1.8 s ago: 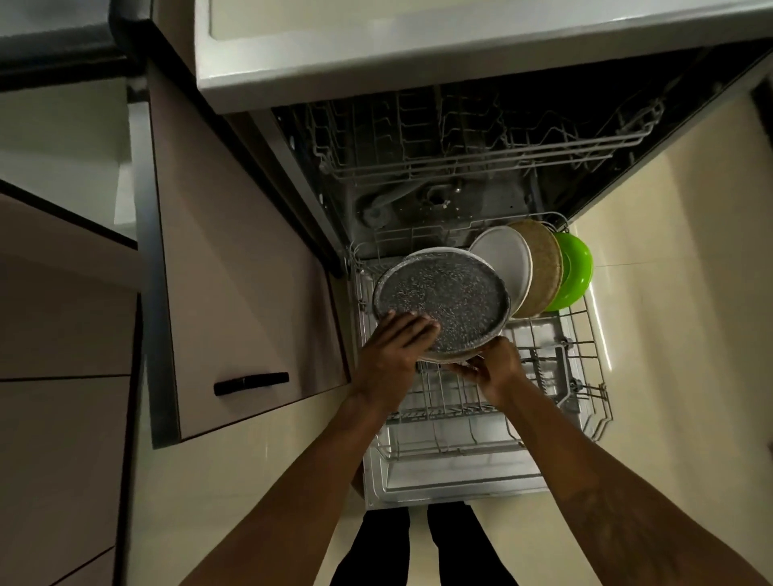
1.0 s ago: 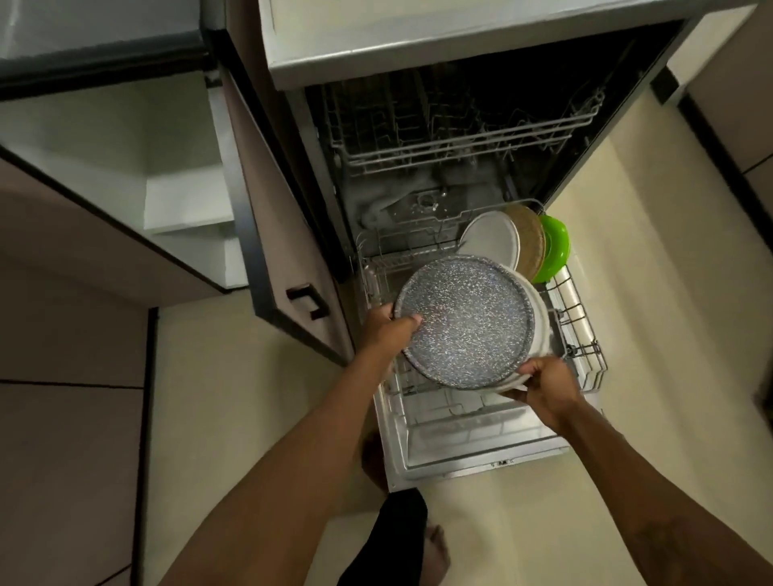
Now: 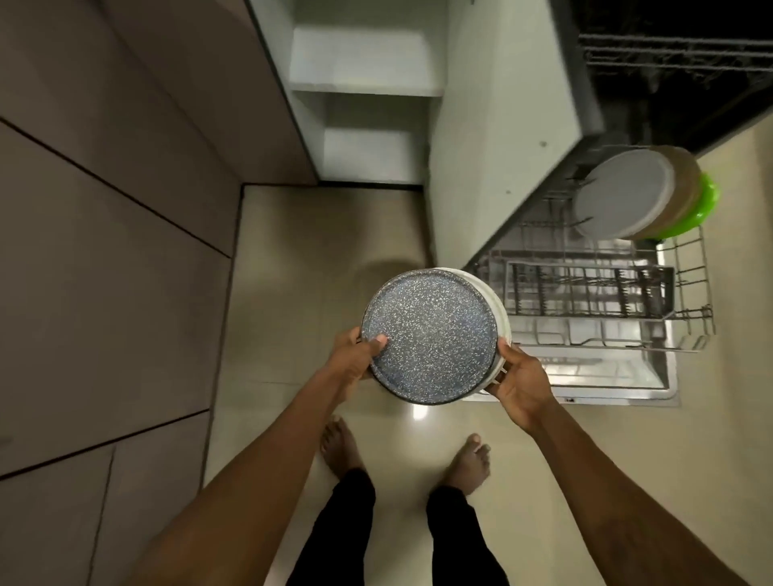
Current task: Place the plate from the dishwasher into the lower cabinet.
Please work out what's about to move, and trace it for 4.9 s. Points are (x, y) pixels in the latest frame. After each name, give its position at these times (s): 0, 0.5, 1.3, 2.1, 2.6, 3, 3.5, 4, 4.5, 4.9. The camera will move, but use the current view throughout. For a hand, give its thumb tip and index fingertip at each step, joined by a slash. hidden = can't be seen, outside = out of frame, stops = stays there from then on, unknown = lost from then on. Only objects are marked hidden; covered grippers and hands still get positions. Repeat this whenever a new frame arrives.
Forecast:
grey speckled plate: (429, 336) (329, 254) (343, 61) (341, 17) (341, 6) outside outside stops
off-white rimmed plate: (495, 312) (392, 227) (401, 46) (407, 31) (402, 24) outside outside stops
left hand: (385, 338)/(382, 334) (291, 260)/(292, 257) (294, 69)/(297, 78) (324, 38)/(309, 54) (359, 55)/(354, 38) (353, 30)/(349, 26) outside (344, 27)/outside (350, 78)/(333, 55) (348, 175)/(332, 156)
right hand: (498, 343)/(483, 339) (395, 252)/(389, 253) (415, 59)/(414, 53) (398, 44)/(436, 50) (380, 66)/(380, 69) (404, 39)/(400, 35) outside (399, 37)/(419, 10) (376, 87)/(396, 55) (362, 170)/(381, 138)

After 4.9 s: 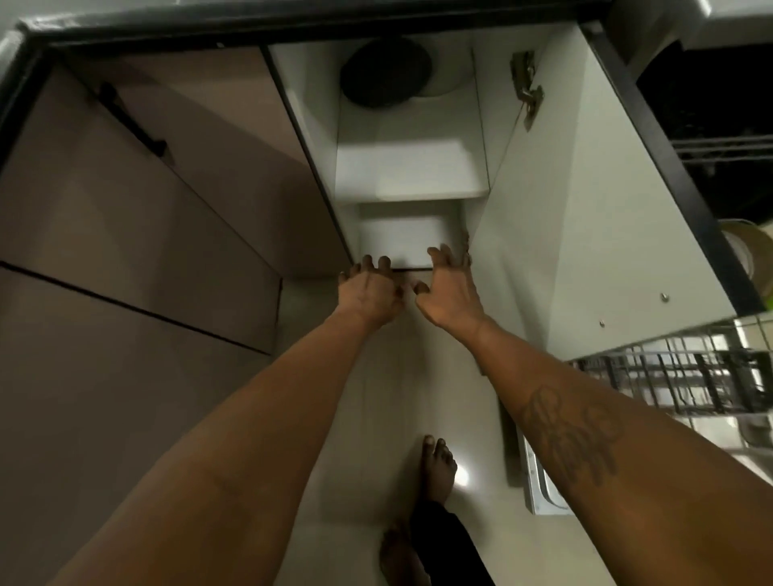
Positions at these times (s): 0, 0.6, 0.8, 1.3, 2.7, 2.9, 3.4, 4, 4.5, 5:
white plate: (737, 255) (737, 255) (737, 255) (737, 255) outside (765, 272) (766, 318) outside (580, 491) (439, 414)
tan speckled plate: (757, 248) (757, 248) (757, 248) (757, 248) outside outside outside hidden hidden (435, 365)
left hand: (404, 293)/(384, 272) (490, 424)/(466, 399) (552, 450)/(523, 419) (722, 380)/(705, 366) outside (765, 220)/(754, 226) (709, 278)/(695, 284) (682, 388)/(684, 396) (495, 447)/(495, 447) (367, 369)/(398, 387)
right hand: (419, 288)/(435, 253) (500, 418)/(505, 382) (577, 436)/(577, 401) (756, 382)/(752, 365) outside outside outside outside (631, 501)/(627, 471) (477, 437)/(487, 417)

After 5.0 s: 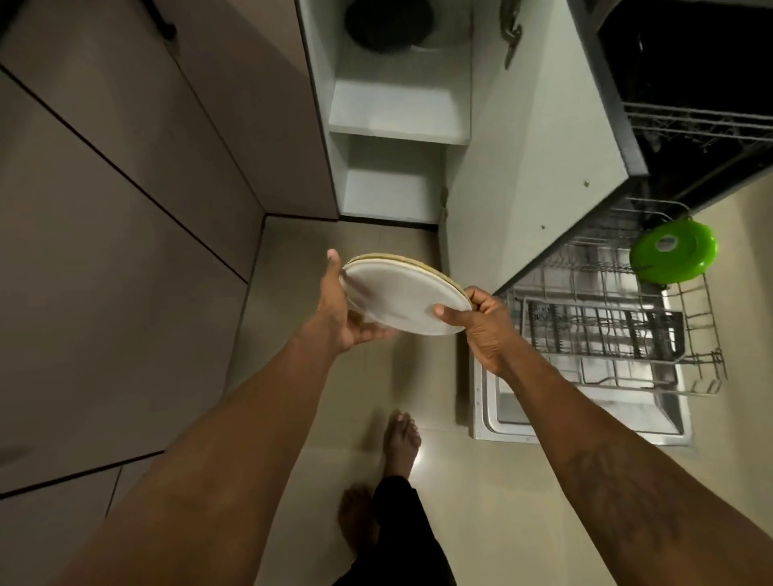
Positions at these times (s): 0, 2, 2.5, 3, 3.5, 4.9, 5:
white plate: (403, 297) (368, 81) (369, 81) (369, 71) (369, 70) (378, 84) (378, 84)
tan speckled plate: (405, 261) (424, 85) (423, 78) (422, 66) (422, 63) (452, 83) (452, 83)
left hand: (346, 254)/(370, 281) (358, 97)/(343, 103) (399, 127)/(392, 100) (395, 114)/(382, 84) (390, 116)/(376, 96) (453, 293)/(431, 273) (475, 311)/(452, 290)
right hand: (433, 315)/(443, 304) (451, 110)/(460, 121) (424, 113)/(458, 109) (411, 107)/(412, 108) (422, 114)/(423, 115) (462, 292)/(468, 274) (486, 306)/(490, 289)

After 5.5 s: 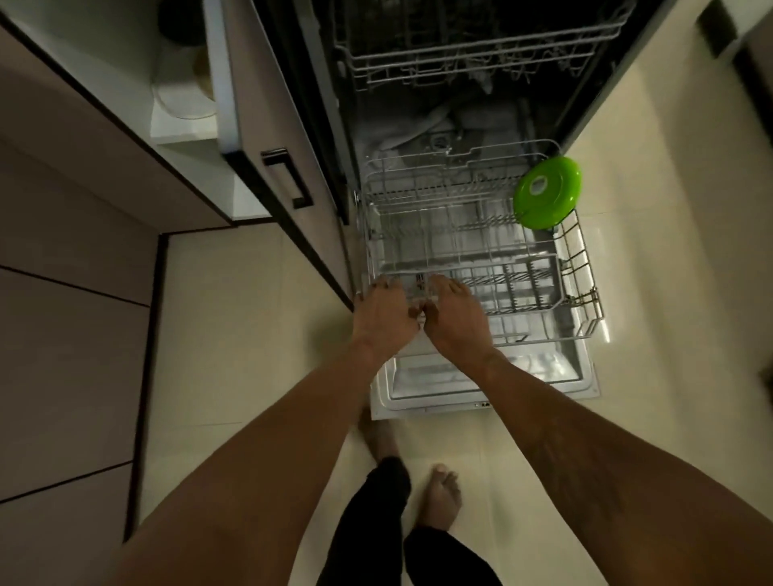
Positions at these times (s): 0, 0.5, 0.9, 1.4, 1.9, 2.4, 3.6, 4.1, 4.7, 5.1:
green plastic plate: (547, 193) (547, 193) (549, 185) (542, 195) (558, 182) (508, 203) (348, 338) (236, 296) (229, 235) (261, 179)
left hand: (415, 312)/(401, 289) (496, 231)/(479, 211) (552, 195)/(532, 182) (562, 185)/(540, 189) (532, 178)/(532, 197) (510, 155)/(513, 193) (306, 372)/(320, 357) (198, 325)/(210, 312) (203, 227)/(213, 232) (247, 198)/(250, 206)
right hand: (429, 307)/(430, 289) (519, 231)/(527, 220) (566, 191)/(570, 186) (575, 181)/(571, 188) (599, 165)/(587, 168) (537, 191)/(525, 192) (325, 379)/(340, 373) (213, 340)/(223, 327) (244, 256)/(232, 245) (256, 196)/(260, 196)

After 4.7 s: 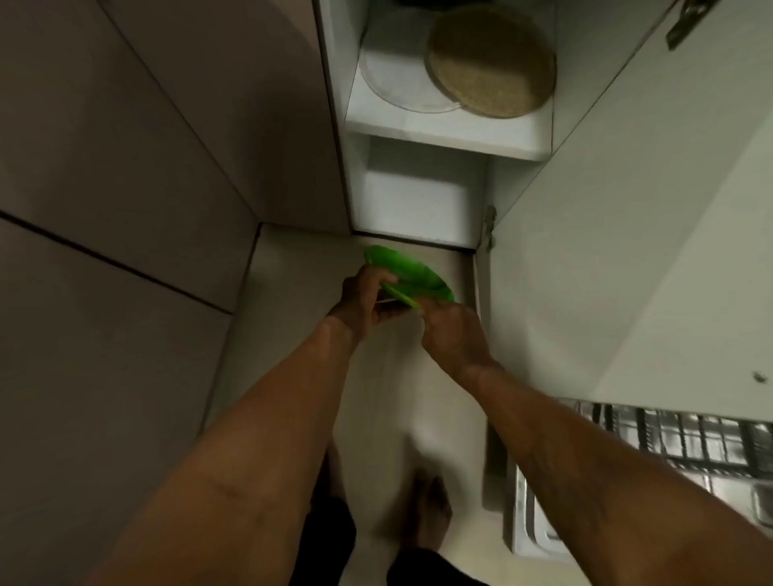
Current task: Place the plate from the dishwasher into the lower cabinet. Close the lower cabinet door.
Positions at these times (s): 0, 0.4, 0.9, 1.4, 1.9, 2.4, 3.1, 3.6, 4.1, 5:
green plastic plate: (408, 277) (421, 199) (409, 195) (403, 191) (405, 187) (405, 187) (405, 187) (405, 187) (405, 187) hidden
cabinet door with black handle: (646, 217) (646, 217) (646, 217) (646, 217) (646, 217) (646, 217) (646, 217) (724, 200) (598, 186) (509, 64)
left hand: (398, 267)/(400, 273) (401, 217)/(392, 224) (394, 210)/(389, 207) (389, 198)/(386, 198) (392, 232)/(376, 217) (438, 265)/(415, 243) (581, 422)/(577, 352) (698, 415)/(666, 423) (517, 375)/(507, 372) (320, 78)/(326, 101)
right hand: (433, 317)/(418, 296) (422, 220)/(424, 221) (415, 212)/(418, 220) (409, 222)/(413, 219) (402, 221)/(404, 225) (444, 251)/(437, 247) (607, 400)/(597, 390) outside (592, 333)/(607, 292) (319, 0)/(339, 19)

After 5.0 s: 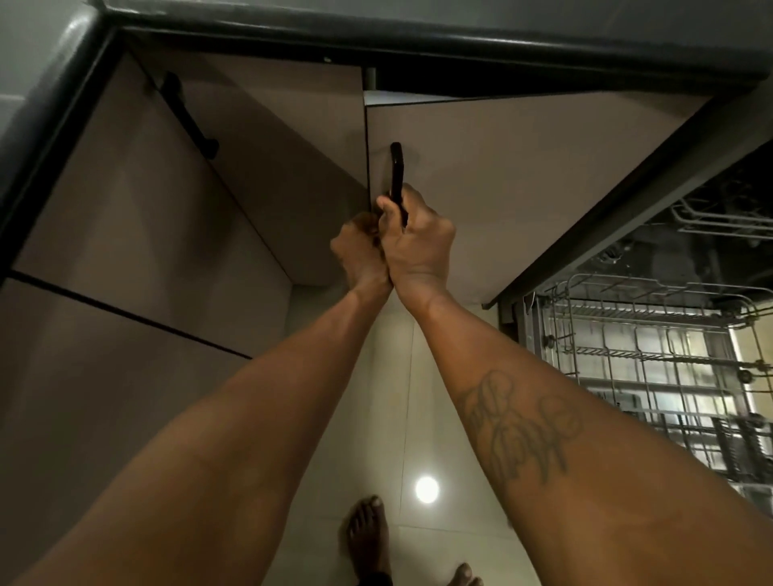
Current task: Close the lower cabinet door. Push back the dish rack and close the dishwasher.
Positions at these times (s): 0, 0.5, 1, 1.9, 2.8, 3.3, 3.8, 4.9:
cabinet door with black handle: (501, 187) (512, 183) (508, 186) (444, 245) stops
wire dish rack: (658, 369) (658, 369) (658, 369) (658, 369) (658, 369) (641, 374) (638, 341) (617, 257)
left hand: (379, 220)/(386, 239) (379, 178)/(379, 201) (382, 181)/(381, 194) (621, 428)/(594, 396) (757, 527)/(736, 519) (741, 527)/(742, 525) (730, 479)/(727, 468) (693, 340)/(689, 297)
right hand: (387, 191)/(396, 193) (384, 155)/(391, 159) (390, 178)/(401, 155) (665, 433)/(672, 391) outside outside/(758, 524) (767, 493)/(740, 472) (678, 345)/(701, 301)

